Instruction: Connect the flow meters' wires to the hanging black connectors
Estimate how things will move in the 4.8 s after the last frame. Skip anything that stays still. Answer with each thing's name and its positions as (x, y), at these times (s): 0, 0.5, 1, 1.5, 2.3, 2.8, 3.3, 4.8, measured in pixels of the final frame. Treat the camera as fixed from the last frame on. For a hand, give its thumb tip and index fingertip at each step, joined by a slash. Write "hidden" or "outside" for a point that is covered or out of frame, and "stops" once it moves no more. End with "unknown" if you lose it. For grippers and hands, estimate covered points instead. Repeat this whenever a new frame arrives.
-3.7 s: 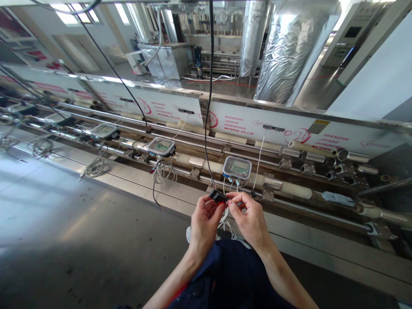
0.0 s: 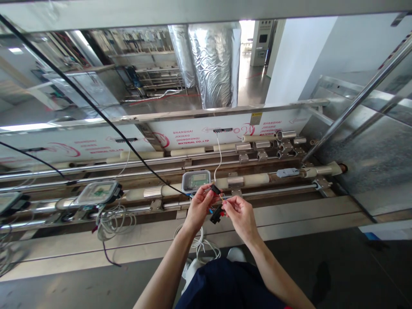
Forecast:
black connector on white cable: (216, 189) (217, 188) (217, 189) (218, 191) (221, 199) (230, 204) (230, 204) hidden
thin dark flow meter wire: (223, 201) (224, 195) (221, 196) (222, 197) (224, 206) (227, 224) stops
thin dark flow meter wire: (107, 257) (107, 257) (107, 257) (107, 257) (107, 257) (107, 257) (107, 257) (61, 245)
left hand: (214, 192)/(213, 187) (217, 192)/(213, 189) (217, 194)/(215, 190) (216, 196)/(217, 193) (214, 206)/(212, 196) (161, 277)/(163, 258) outside outside
right hand: (223, 202)/(224, 206) (224, 197)/(225, 203) (223, 199)/(223, 204) (224, 199)/(224, 205) (225, 204)/(224, 207) (235, 225)/(237, 219) outside outside/(5, 247)

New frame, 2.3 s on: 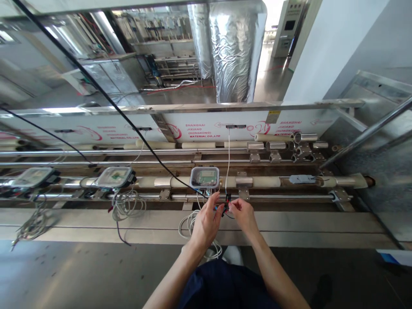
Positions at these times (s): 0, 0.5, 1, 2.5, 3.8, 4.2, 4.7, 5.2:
black connector on black cable: (223, 209) (215, 212) stops
black connector on white cable: (228, 198) (236, 204) (236, 204) hidden hidden hidden hidden hidden
thin dark flow meter wire: (230, 206) (231, 224) stops
thin dark flow meter wire: (120, 236) (120, 236) (120, 236) (83, 219) (72, 224) (75, 220) (73, 222) (71, 223)
left hand: (221, 207)/(219, 196) (164, 267)/(168, 250) outside (25, 231)/(27, 241) outside/(9, 228) outside/(8, 228) outside/(12, 226) outside/(7, 230)
right hand: (232, 205)/(230, 208) (240, 227)/(242, 220) (107, 294)/(106, 291) (21, 215)/(39, 215) outside/(12, 230) outside/(17, 227) outside/(10, 232) outside/(8, 232)

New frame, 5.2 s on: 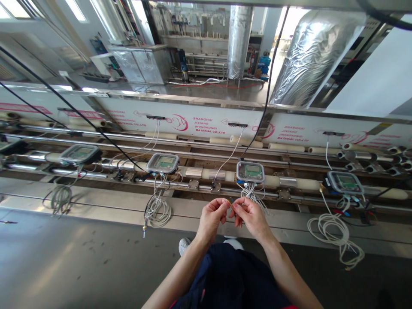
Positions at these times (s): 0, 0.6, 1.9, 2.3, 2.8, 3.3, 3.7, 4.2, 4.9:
thin dark flow meter wire: (231, 206) (232, 205) (232, 206) (231, 208) (232, 210) (233, 209) (239, 209) (243, 207) (262, 192)
left hand: (230, 201)/(228, 206) (228, 201)/(226, 206) (228, 205)/(227, 211) (227, 205)/(227, 206) (224, 212)/(228, 212) (227, 210)/(226, 210) (213, 195)/(213, 191) (212, 189)/(216, 184) (240, 166)/(240, 162)
right hand: (234, 205)/(234, 208) (239, 202)/(239, 205) (234, 206)/(233, 209) (233, 209)/(233, 213) (232, 211)/(234, 216) (235, 208)/(235, 213) (237, 206)/(237, 211) (242, 203)/(242, 208) (264, 189)/(261, 193)

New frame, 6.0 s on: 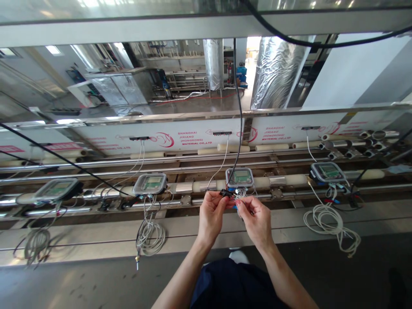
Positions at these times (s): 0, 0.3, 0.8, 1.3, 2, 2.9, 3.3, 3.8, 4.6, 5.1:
thin dark flow meter wire: (236, 201) (235, 201) (235, 200) (234, 200) (233, 200) (232, 208) (229, 203) (222, 193) stops
black connector on black cable: (226, 193) (226, 194) (227, 195) (227, 195) (227, 194) (230, 193) (228, 189) (225, 184) stops
left hand: (228, 198)/(220, 197) (229, 198)/(220, 198) (229, 200)/(224, 200) (227, 200)/(225, 198) (227, 202)/(227, 196) (208, 200)/(210, 193) (204, 192)/(202, 187) (211, 189)/(207, 191) (212, 191)/(208, 194) (214, 192)/(209, 194)
right hand: (238, 203)/(237, 206) (238, 202)/(237, 206) (240, 204)/(237, 204) (238, 205)/(234, 204) (237, 203)/(233, 202) (234, 205)/(230, 207) (230, 203)/(229, 206) (224, 195)/(224, 198) (225, 200)/(223, 201) (226, 200)/(222, 200)

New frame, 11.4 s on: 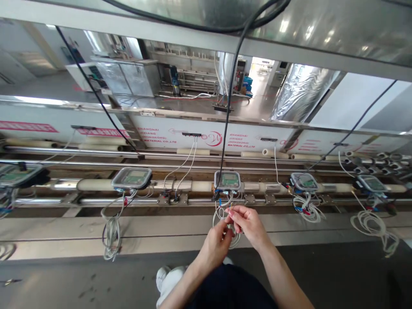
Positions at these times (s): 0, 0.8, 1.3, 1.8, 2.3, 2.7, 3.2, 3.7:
thin dark flow meter wire: (227, 215) (220, 217) (222, 212) (233, 210) (225, 209) (222, 213) stops
black connector on black cable: (216, 197) (216, 197) (216, 197) (215, 197) (216, 209) (214, 210) (213, 210) (210, 209)
left hand: (231, 229)/(235, 224) (222, 216)/(223, 214) (221, 212)/(219, 215) (218, 201)/(216, 196) (219, 214)/(216, 208) (218, 215)/(216, 209) (216, 216)/(216, 211) (219, 214)/(212, 208)
right hand: (230, 212)/(226, 213) (222, 222)/(222, 228) (225, 217)/(225, 221) (234, 213)/(234, 219) (230, 215)/(229, 218) (224, 215)/(222, 218) stops

